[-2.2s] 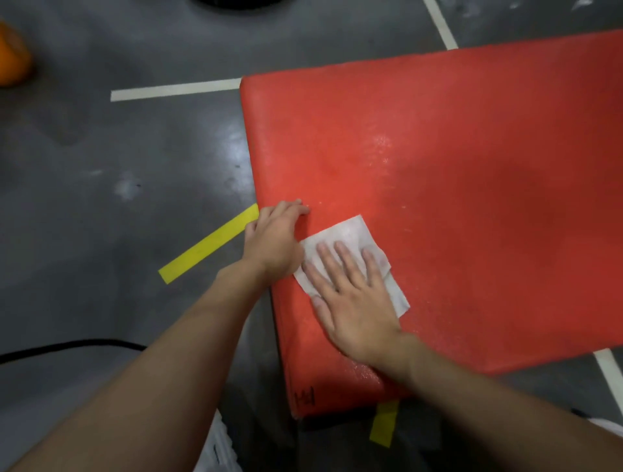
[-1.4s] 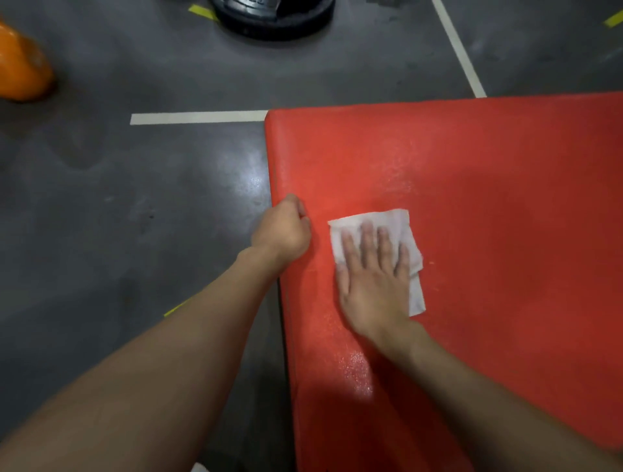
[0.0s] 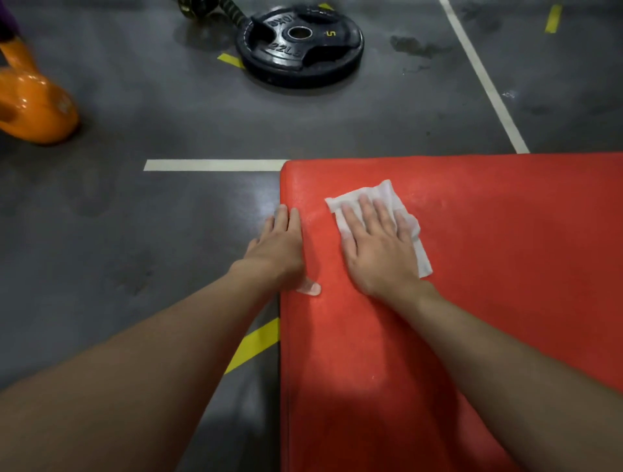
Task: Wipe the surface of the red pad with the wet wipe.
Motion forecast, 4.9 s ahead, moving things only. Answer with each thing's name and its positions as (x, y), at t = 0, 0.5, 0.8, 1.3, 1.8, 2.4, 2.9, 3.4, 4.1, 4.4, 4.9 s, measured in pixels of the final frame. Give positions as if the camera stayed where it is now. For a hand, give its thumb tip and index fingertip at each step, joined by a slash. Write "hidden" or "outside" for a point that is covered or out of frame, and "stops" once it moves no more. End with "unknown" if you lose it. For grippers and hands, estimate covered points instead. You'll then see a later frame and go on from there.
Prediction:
white wet wipe: (380, 222) (355, 199) (348, 187) (335, 170) (306, 212) (310, 256) (328, 286) (339, 351) outside outside (436, 350)
left hand: (317, 296)/(290, 205) (317, 294)/(292, 203) (319, 293)/(293, 202) (321, 292)/(287, 201) (296, 280)/(297, 248) (271, 256)/(277, 268) (248, 296)/(272, 309) (242, 318)/(278, 336) (262, 353)/(299, 360) (304, 369)/(305, 377) (350, 330)/(359, 296)
right hand: (349, 232)/(349, 205) (327, 219)/(322, 195) (319, 203)/(313, 181) (299, 173)/(300, 155) (282, 236)/(275, 213) (279, 287)/(274, 255) (293, 310)/(295, 268) (309, 387)/(310, 332) outside outside (403, 377)/(405, 327)

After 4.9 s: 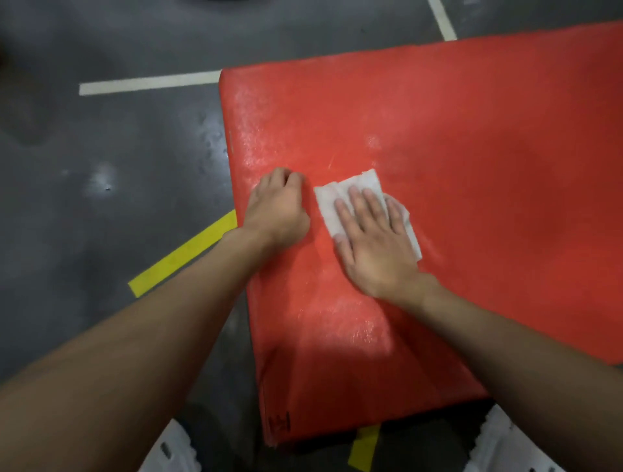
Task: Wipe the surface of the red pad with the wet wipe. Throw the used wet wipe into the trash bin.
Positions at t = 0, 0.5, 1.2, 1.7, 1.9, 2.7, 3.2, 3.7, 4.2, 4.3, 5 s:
white wet wipe: (366, 212) (315, 177) (463, 165) (500, 210) (484, 244) (380, 124) outside hidden hidden hidden hidden
left hand: (294, 205)/(301, 180) (274, 119)/(275, 137) (391, 189)/(378, 133) (414, 208)/(417, 167) (421, 210)/(426, 172) outside unknown
right hand: (340, 236)/(342, 201) (280, 183)/(286, 149) (451, 142)/(466, 124) (492, 185)/(510, 170) (473, 217)/(508, 208) outside unknown

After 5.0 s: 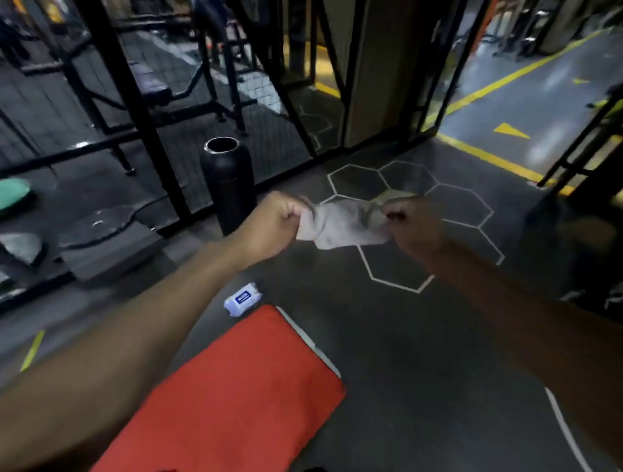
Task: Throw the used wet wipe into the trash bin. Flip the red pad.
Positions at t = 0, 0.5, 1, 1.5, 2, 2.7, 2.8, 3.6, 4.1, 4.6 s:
white wet wipe: (343, 224) (333, 172) (266, 181) (230, 261) (217, 267) stops
red foam pad: (229, 409) (229, 409) (229, 409) (229, 409) (229, 409) (229, 409) (229, 409) (259, 371) (244, 344) (238, 376)
left hand: (290, 226)/(308, 238) (345, 137)/(344, 150) (285, 139)/(282, 141) (229, 216)/(229, 211) (231, 266)/(231, 262) (302, 354)/(300, 353) (301, 354)/(299, 352) (282, 327)/(284, 328) (255, 312)/(269, 314) (285, 351)/(284, 354)
right hand: (379, 227)/(376, 231) (365, 139)/(370, 130) (288, 139)/(278, 132) (227, 216)/(223, 218) (239, 255)/(238, 257) (286, 328)/(286, 330) (281, 326)/(281, 327) (263, 316)/(257, 310) (273, 321)/(260, 326) (295, 339)/(296, 346)

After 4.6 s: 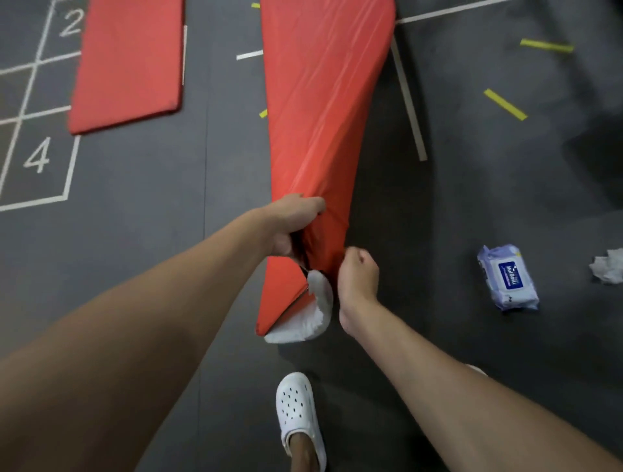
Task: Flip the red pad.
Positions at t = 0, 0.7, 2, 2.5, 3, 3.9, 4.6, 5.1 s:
red foam pad: (321, 107) (275, 106) (288, 151) (281, 156) (281, 156) (281, 156) (281, 156) (279, 32)
left hand: (324, 210)/(324, 212) (148, 174)/(158, 170) (261, 280)/(231, 277) (375, 250)/(386, 248) outside outside outside (297, 17)/(302, 28)
right hand: (347, 255)/(337, 254) (277, 269)/(271, 276) (384, 269)/(402, 271) (447, 282)/(437, 278) outside outside outside outside/(292, 7)

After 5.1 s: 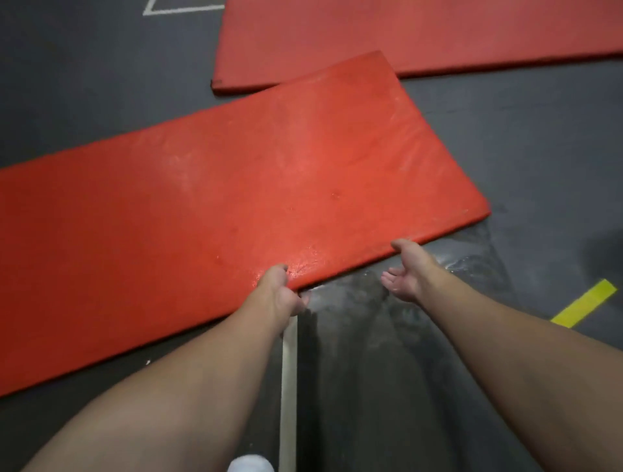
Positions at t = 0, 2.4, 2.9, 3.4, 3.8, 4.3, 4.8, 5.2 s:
red foam pad: (209, 214) hidden (263, 288) (262, 283) (270, 285) (278, 299) (277, 302) (270, 295)

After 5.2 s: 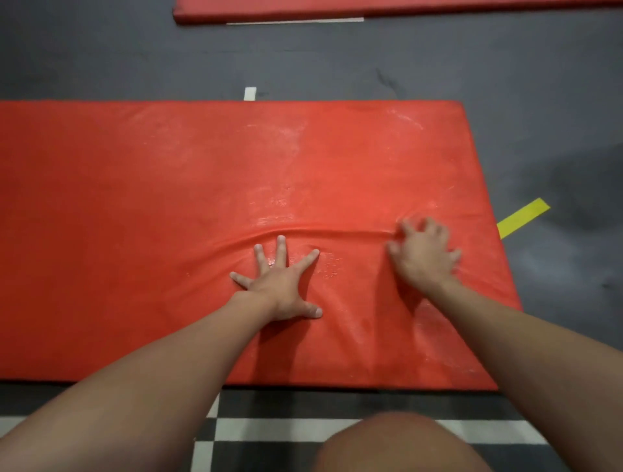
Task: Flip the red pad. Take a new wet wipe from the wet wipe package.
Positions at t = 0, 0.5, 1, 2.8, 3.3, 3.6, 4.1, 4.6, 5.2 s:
left hand: (321, 314)/(318, 251) (94, 297)/(100, 297) unknown
right hand: (390, 245)/(403, 224) (175, 297)/(180, 281) unknown

